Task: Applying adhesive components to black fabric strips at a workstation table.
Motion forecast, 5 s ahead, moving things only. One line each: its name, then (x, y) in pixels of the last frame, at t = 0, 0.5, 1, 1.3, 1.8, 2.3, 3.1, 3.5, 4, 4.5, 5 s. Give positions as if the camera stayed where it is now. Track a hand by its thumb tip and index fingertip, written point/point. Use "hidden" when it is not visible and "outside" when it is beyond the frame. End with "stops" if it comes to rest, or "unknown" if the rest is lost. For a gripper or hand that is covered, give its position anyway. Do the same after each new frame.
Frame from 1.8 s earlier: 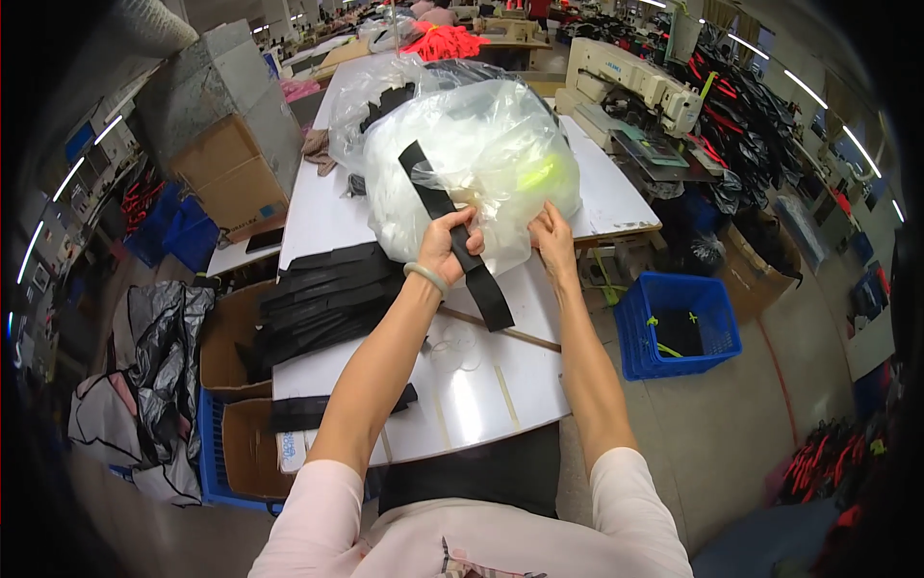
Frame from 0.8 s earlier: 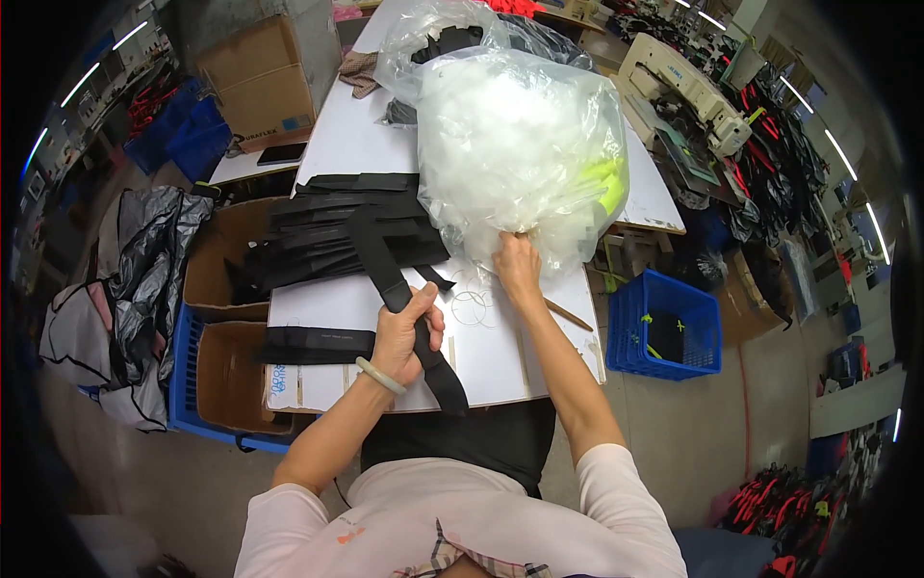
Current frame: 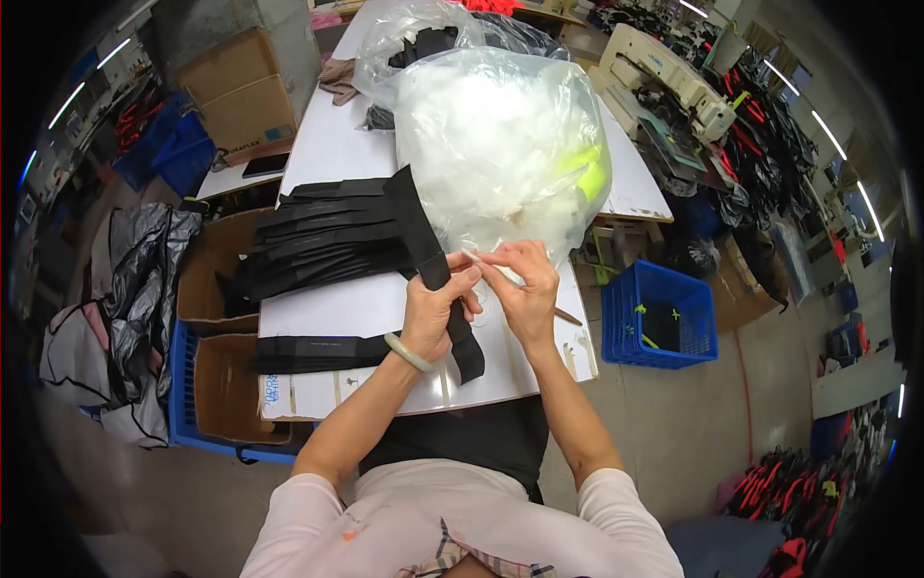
black fabric strip: (437, 275) (415, 285) (405, 306) (407, 310) (409, 307) (407, 307) (408, 305) (412, 310) (409, 301) (430, 313) (486, 383)
small translucent white strip: (478, 263) (480, 314) (459, 363) (456, 352) (460, 351) (451, 344) hidden hidden hidden hidden hidden
left hand: (475, 269)/(474, 257) (454, 279)/(458, 282) (385, 241)/(400, 275) (381, 254)/(406, 289) (389, 258)/(415, 296) (391, 255)/(412, 293) (391, 265)/(416, 295) (393, 269)/(420, 299) (435, 312)/(459, 335) (471, 335)/(507, 335) (487, 427)/(504, 386)
right hand: (486, 266)/(490, 255) (463, 315)/(479, 294) (471, 378)/(481, 369) (466, 360)/(483, 361) (460, 368)/(480, 363) (461, 359)/(467, 347) (431, 394)/(447, 347) (442, 395)/(448, 348) (462, 397)/(458, 368) (506, 379)/(510, 369) (527, 394)/(527, 379)

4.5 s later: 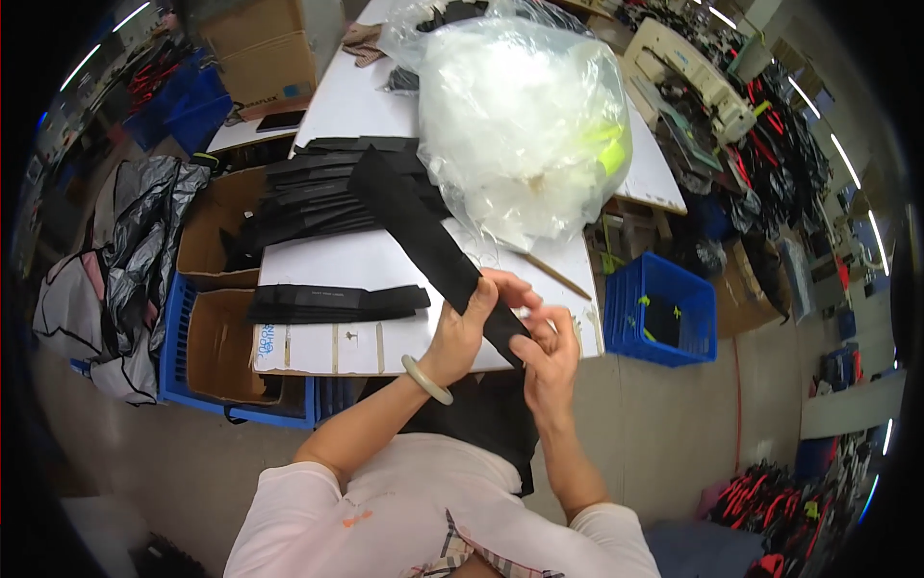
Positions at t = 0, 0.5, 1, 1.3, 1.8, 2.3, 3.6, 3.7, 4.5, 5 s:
black fabric strip: (443, 260) (488, 347) (473, 348) (474, 348) (475, 350) (473, 349) (477, 347) stops
left hand: (487, 282)/(522, 289) (488, 394)/(509, 352) (483, 374)/(500, 345) (485, 377)/(509, 343) (493, 376)/(509, 345) unknown
right hand: (517, 338)/(521, 328) (531, 363)/(533, 347) (528, 373)/(530, 352) (532, 369)/(532, 352) (533, 371)/(535, 353) (533, 370)/(534, 353) (561, 343)/(575, 337) (566, 341)/(579, 336) (570, 341)/(585, 336) (454, 349)/(453, 331)

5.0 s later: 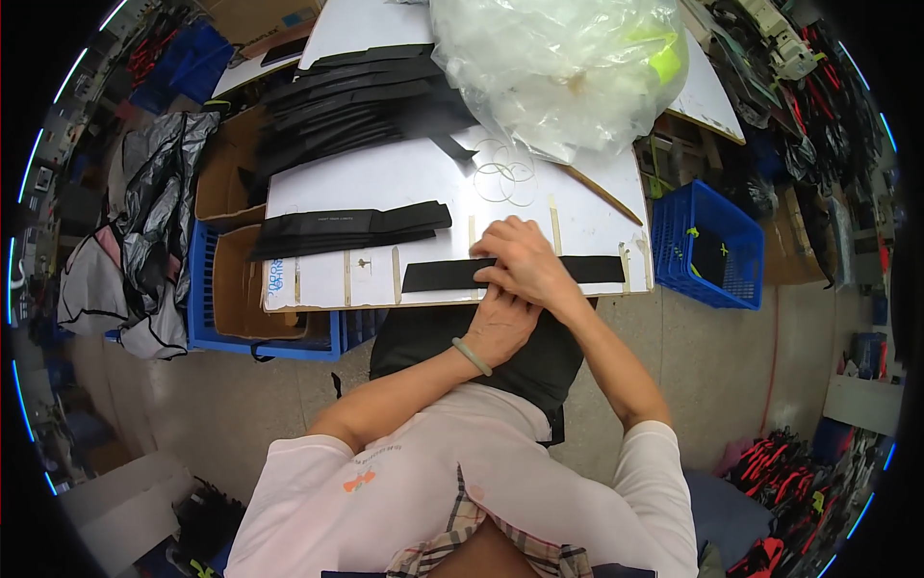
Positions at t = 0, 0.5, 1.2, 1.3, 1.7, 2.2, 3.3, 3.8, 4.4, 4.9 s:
black fabric strip: (514, 272) (512, 274) (512, 273) (514, 273) (355, 211) (354, 229) (355, 214) stops
black fabric strip: hidden hidden hidden hidden hidden (304, 174) (304, 174) (304, 174) (304, 174) (326, 158)
left hand: (526, 314)/(542, 278) (537, 310)/(553, 271) (538, 308)/(555, 268) (537, 312)/(553, 279) (348, 224)/(361, 195) (381, 243)/(375, 213) (381, 244)/(360, 206) (389, 257)/(366, 224) stops
right hand: (483, 276)/(481, 255) (459, 280)/(467, 268) (459, 277)/(465, 264) (467, 270)/(469, 260) (597, 198)/(590, 193) (367, 167)/(356, 158) (381, 184)/(370, 164) (366, 218)/(372, 200) (366, 218)/(368, 207) (383, 161)/(379, 151)

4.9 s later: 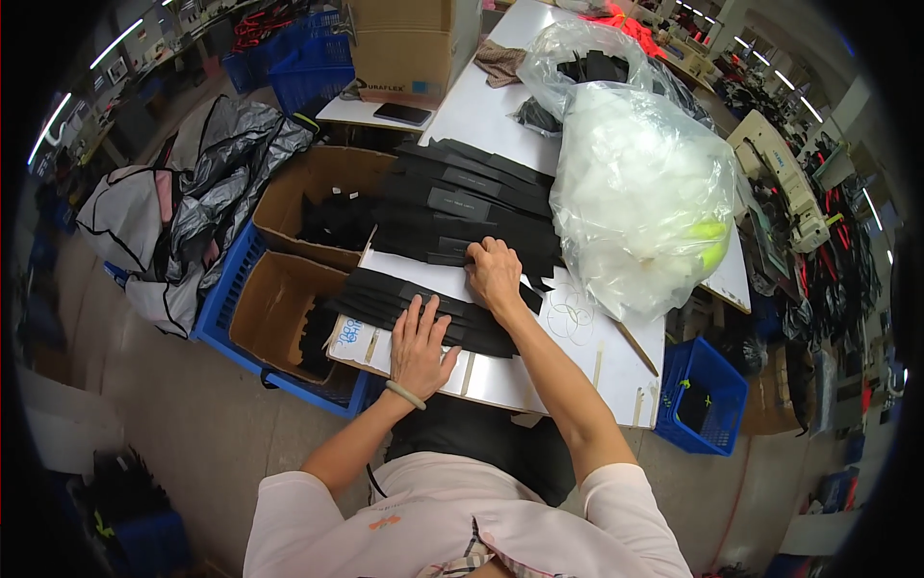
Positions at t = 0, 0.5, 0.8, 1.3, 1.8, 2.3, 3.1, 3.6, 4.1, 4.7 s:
black fabric strip: (456, 257) (504, 289) (586, 333) (631, 343) (640, 345) (605, 328) (641, 304) (651, 337) (641, 361) (615, 364)
small translucent white strip: hidden hidden hidden hidden hidden hidden (622, 339) (617, 339) (610, 365) (574, 372)
left hand: (455, 352)/(446, 320) (469, 280)/(483, 262) (525, 311)/(543, 296) (559, 288)/(568, 310) (579, 316)/(575, 340) (551, 298)/(547, 325) (612, 317)/(610, 313) (613, 340)/(606, 336) (610, 353)/(607, 353) (554, 271)/(556, 309)
right hand: (470, 266)/(471, 257) (513, 326)/(523, 305) (542, 361)/(552, 363) (558, 372)/(565, 369) (556, 377)/(567, 367) (599, 271)/(605, 263) (633, 303)/(634, 319) (612, 344)/(616, 340) (603, 371)/(608, 361) (583, 385)/(595, 390)

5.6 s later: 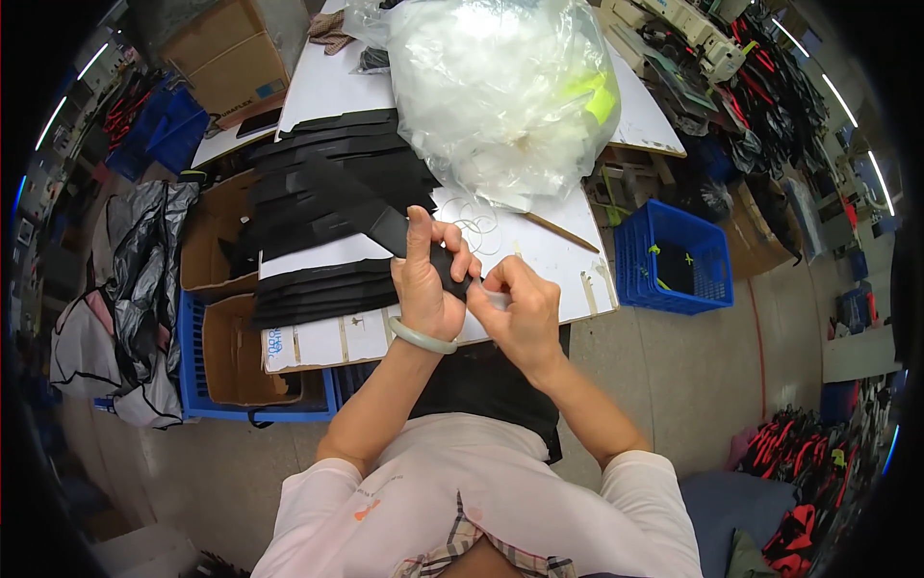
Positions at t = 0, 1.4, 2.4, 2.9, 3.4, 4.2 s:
black fabric strip: (411, 246) (405, 235) (395, 232) (391, 230) (387, 228) (407, 237)
small translucent white strip: (492, 296) (451, 278) hidden hidden hidden hidden
left hand: (405, 210)/(441, 242) (389, 198)/(421, 226) (372, 206)/(409, 228) (362, 206)/(400, 225) (407, 212)/(420, 233) (362, 190)/(407, 223)
right hand: (472, 287)/(495, 285) (459, 292)/(462, 278) (418, 327)/(430, 278) (420, 330)/(431, 280) (454, 338)/(454, 305) (465, 295)/(472, 274)

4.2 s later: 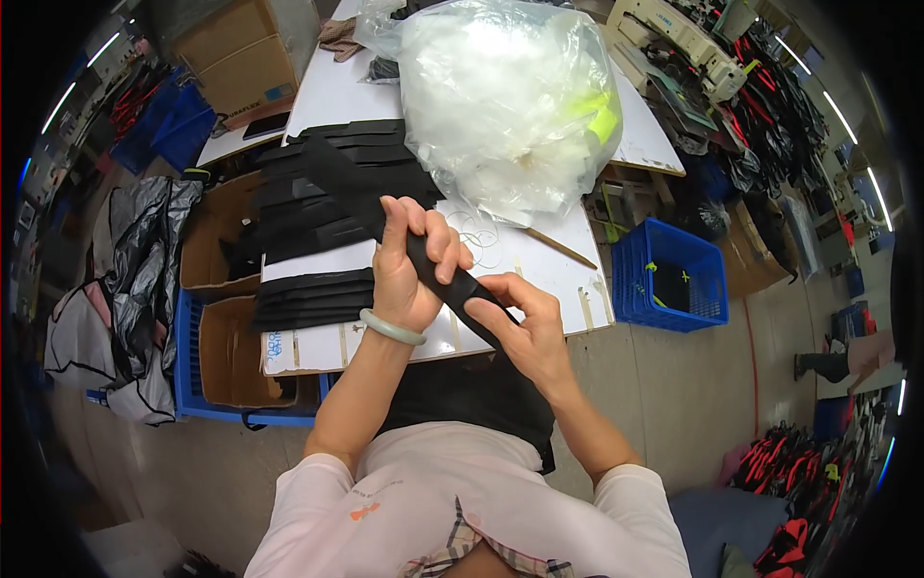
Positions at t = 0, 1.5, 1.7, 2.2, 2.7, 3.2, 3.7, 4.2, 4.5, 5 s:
black fabric strip: (416, 249) (494, 328) stops
left hand: (375, 200)/(416, 234) (504, 362)/(519, 325) (502, 358)/(519, 324) (505, 356)/(520, 324) (515, 350)/(522, 320) (516, 357)/(524, 325) (512, 363)/(520, 325) (511, 364)/(523, 323) (510, 366)/(522, 322) (517, 361)/(524, 321)

